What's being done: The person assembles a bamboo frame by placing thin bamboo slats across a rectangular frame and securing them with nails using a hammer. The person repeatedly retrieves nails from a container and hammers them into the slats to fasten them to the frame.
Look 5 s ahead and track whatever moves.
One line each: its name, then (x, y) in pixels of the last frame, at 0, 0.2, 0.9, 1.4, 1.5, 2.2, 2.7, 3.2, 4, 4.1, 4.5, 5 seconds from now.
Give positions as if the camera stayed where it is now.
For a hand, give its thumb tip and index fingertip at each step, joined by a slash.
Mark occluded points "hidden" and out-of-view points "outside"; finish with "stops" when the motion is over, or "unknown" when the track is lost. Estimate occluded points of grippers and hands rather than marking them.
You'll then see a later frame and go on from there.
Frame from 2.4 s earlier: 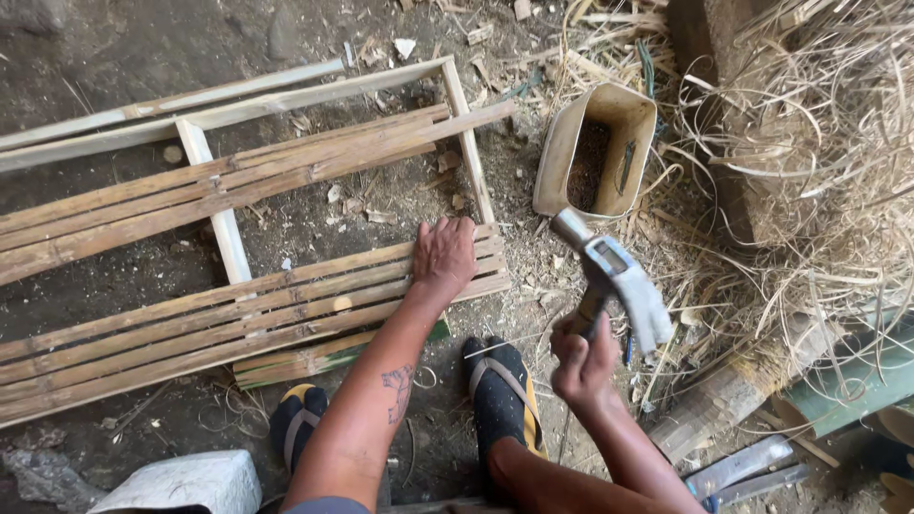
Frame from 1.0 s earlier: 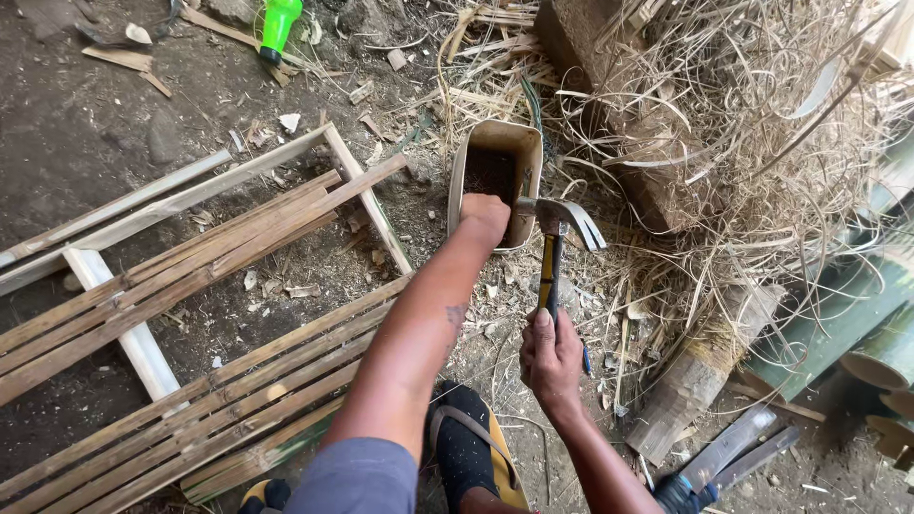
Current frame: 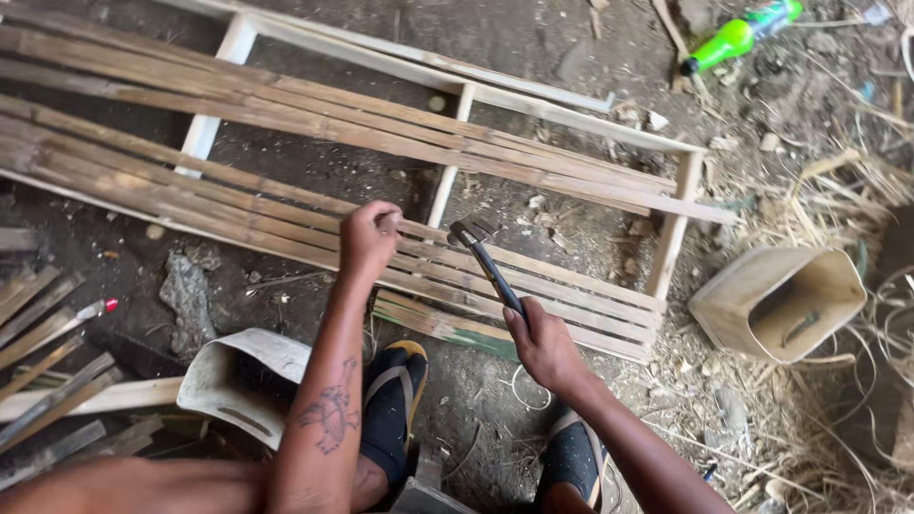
claw hammer with yellow and black handle: (493, 274) (462, 272) (423, 257) (445, 268) (440, 268) (457, 232) (479, 280) (433, 275) (579, 337) stops
left hand: (398, 214)/(402, 211) (412, 221)/(413, 215) (418, 226)/(421, 224) (399, 221)/(399, 211) (401, 224)/(399, 215) (404, 226)/(400, 215) (392, 184)/(383, 221) (386, 189)/(384, 226) (663, 310)/(669, 303) (686, 320)/(691, 315) (669, 298)/(672, 293) (671, 301)/(676, 295)
right hand: (509, 312)/(521, 319) (492, 310)/(506, 317) (473, 295)/(489, 303) (483, 307)/(499, 316) (481, 305)/(494, 313) (512, 312)/(503, 305) (508, 332)/(510, 320) (488, 308)/(495, 306) (747, 312)/(756, 306) (742, 293)/(743, 287) (710, 297)/(711, 294) (717, 297)/(706, 290)

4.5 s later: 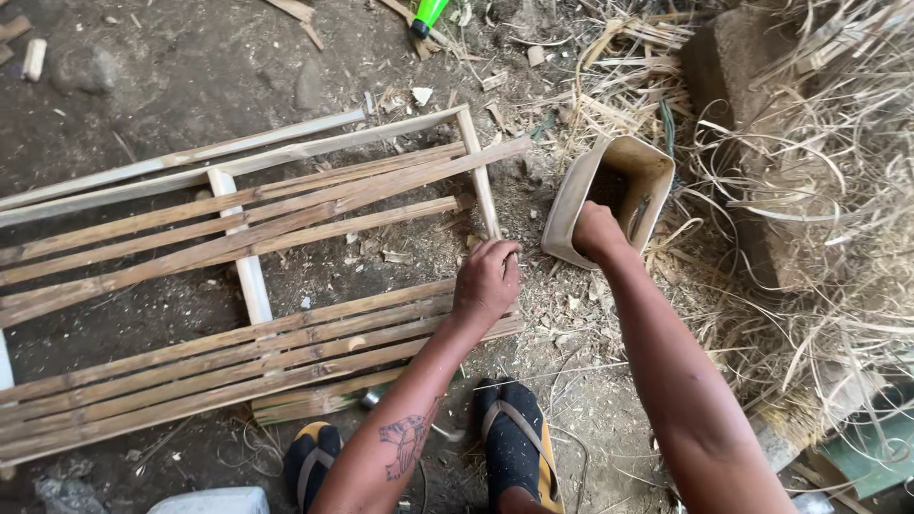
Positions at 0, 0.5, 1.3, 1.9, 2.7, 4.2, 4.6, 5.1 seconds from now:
claw hammer with yellow and black handle: (380, 395) (380, 395) (380, 395) (380, 395) (380, 395) (528, 233) (526, 230) (541, 283)
thin bamboo slat: (257, 196) (257, 196) (257, 196) (136, 257) (196, 319) (255, 314) (262, 308) (273, 299)
left hand: (517, 257)/(518, 251) (514, 262)/(517, 254) (436, 250)/(438, 241) (296, 261)/(307, 264) (307, 275)/(304, 269) (335, 260)/(332, 253) (494, 243)/(494, 235) (500, 246)/(498, 243)
right hand: (567, 226)/(569, 221) (575, 222)/(567, 219) (441, 256)/(443, 252) (356, 173)/(353, 170) (415, 295)/(418, 271) (513, 251)/(516, 256) (511, 252)/(519, 257) (552, 323)/(553, 332)

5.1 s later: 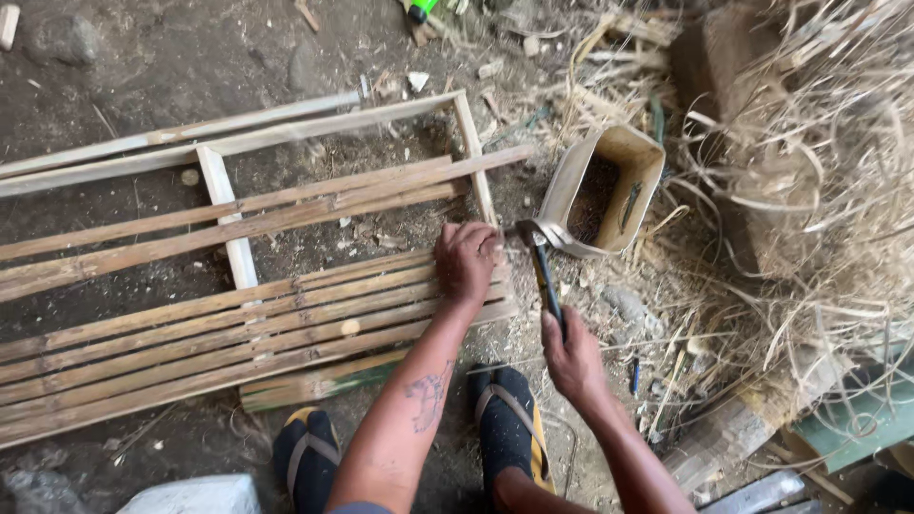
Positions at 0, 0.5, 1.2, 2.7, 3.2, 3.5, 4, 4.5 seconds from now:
claw hammer with yellow and black handle: (544, 278) (543, 282) (578, 304) (662, 277) (635, 286) (545, 245) (367, 310) (360, 314)
thin bamboo slat: (257, 293) (251, 297) (257, 294) (283, 300) (283, 300) (283, 300) (283, 300) (126, 339)
left hand: (494, 239)/(492, 236) (486, 240)/(491, 238) (471, 258)/(471, 244) (609, 217)/(611, 218) (610, 214)/(605, 208) (382, 203)/(406, 192) (252, 274)/(254, 268) (276, 286)/(283, 288)
right hand: (547, 317)/(547, 327) (547, 323)/(545, 331) (558, 336)/(551, 331) (644, 318)/(628, 322) (619, 328)/(601, 336) (551, 324)/(560, 318) (386, 347)/(411, 358) (362, 358)/(384, 366)

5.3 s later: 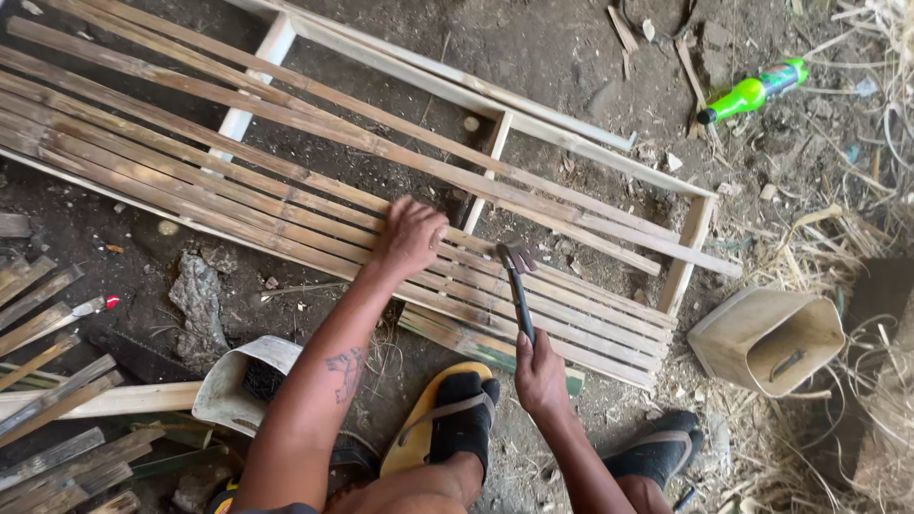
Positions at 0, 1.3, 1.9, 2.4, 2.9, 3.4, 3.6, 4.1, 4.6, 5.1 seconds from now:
claw hammer with yellow and black handle: (520, 296) (616, 320) (501, 279) (535, 337) stops
long bamboo slat: (371, 143) (371, 143) (371, 143) (371, 143) (426, 156) (444, 137) (431, 152) (441, 165) (489, 171) (489, 171)
thin bamboo slat: (336, 187) (335, 194) (337, 185) (491, 224) stops
thin bamboo slat: (336, 127) (336, 127) (336, 127) (336, 127) (393, 143) (408, 187) (392, 177) (407, 182) (459, 192) (511, 211)
left hand: (438, 231)/(442, 227) (424, 231)/(427, 226) (413, 232)/(423, 221) (466, 214)/(472, 200) (467, 179)/(476, 160) (472, 154)/(493, 151) (464, 168)/(473, 161) (451, 168)/(458, 162) (456, 203)/(458, 192) (609, 302)/(615, 304)
right hand: (522, 334)/(524, 348) (541, 321)/(530, 317) (514, 310)/(524, 318) (589, 323)/(595, 319) (589, 247)/(614, 221) (612, 288)/(632, 285) (613, 275)/(631, 273) (621, 286)/(643, 277) (680, 303)/(684, 300) (743, 344)/(739, 343)

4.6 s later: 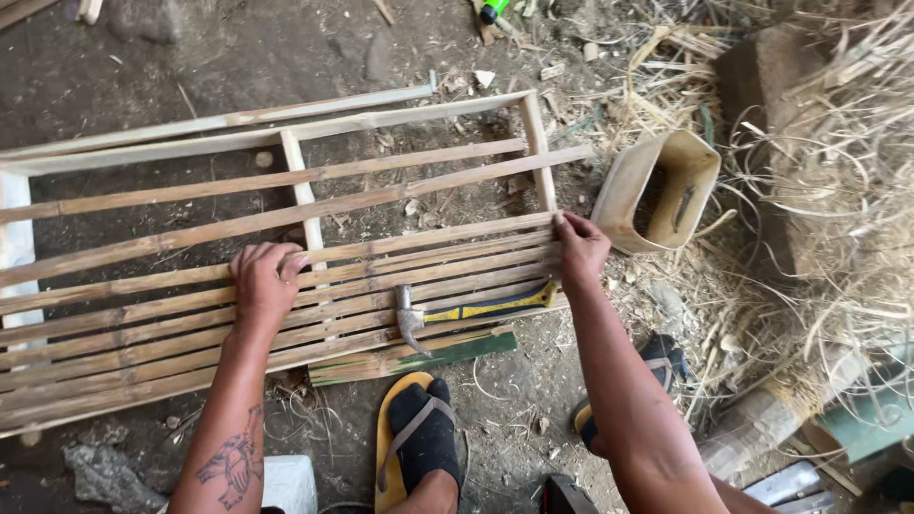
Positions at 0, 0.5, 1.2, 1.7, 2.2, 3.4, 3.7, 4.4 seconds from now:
claw hammer with yellow and black handle: (464, 311) (464, 311) (464, 311) (464, 311) (461, 314) (581, 279) (574, 279) (565, 270)
thin bamboo slat: (278, 263) (320, 262) (320, 262) (320, 262) (320, 262) (357, 245) stops
left hand: (304, 260)/(299, 250) (488, 265)/(496, 262) (497, 269)/(502, 261) (528, 273)/(536, 257) (479, 252)/(486, 253) (550, 224)/(552, 223) (552, 225)/(550, 221) (513, 214)/(512, 223)
right hand: (558, 216)/(562, 211) (637, 211)/(636, 212) (632, 220)/(630, 220) (659, 214)/(656, 218) (493, 315)/(502, 282) (586, 313)/(586, 318) (583, 315)/(582, 329) (579, 291)/(573, 314)

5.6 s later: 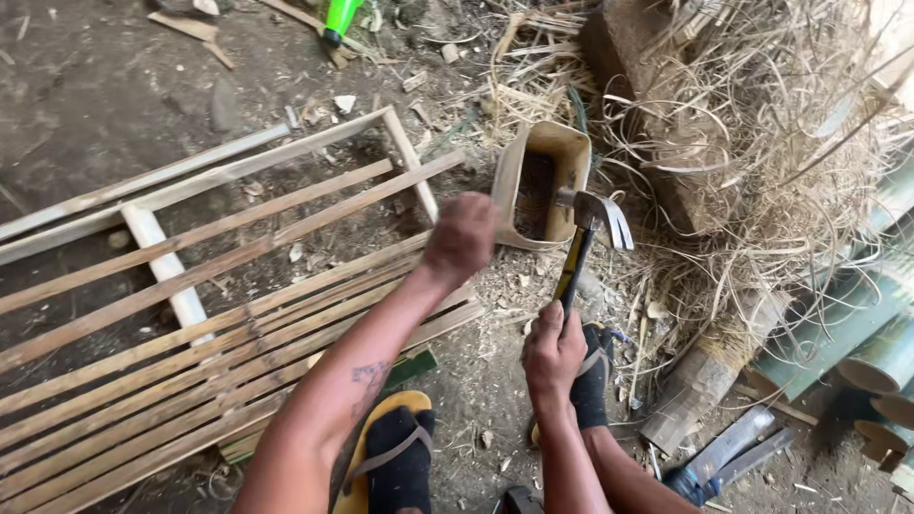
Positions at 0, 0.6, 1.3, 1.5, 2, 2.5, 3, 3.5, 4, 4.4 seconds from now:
claw hammer with yellow and black handle: (577, 257) (608, 248) (337, 322) (263, 359) (219, 368) (230, 383) (205, 383) (223, 338) (300, 380) (356, 340)
thin bamboo slat: (226, 320) (226, 320) (226, 320) (226, 320) (35, 404) (45, 409) (44, 401) (30, 413) (57, 402) (95, 385)
thin bamboo slat: (200, 236) (200, 236) (200, 236) (200, 236) (200, 236) (200, 236) (200, 236) (200, 236) (200, 236) (55, 275)
left hand: (487, 216)/(493, 216) (543, 199)/(540, 200) (170, 328)/(167, 322) (159, 334)/(154, 327) (187, 329)/(188, 329) (176, 340)/(164, 330) (181, 344)/(171, 333) (193, 344)/(185, 331) (192, 347)/(179, 335) (165, 244)/(161, 230)
right hand: (554, 308)/(543, 322) (578, 285)/(554, 300) (363, 351)/(381, 365) (307, 383)/(334, 381) (270, 395)/(303, 397) (279, 401)/(309, 400) (270, 428)/(300, 424) (270, 414)/(280, 406) (342, 400)/(361, 387) (408, 340)/(406, 310)

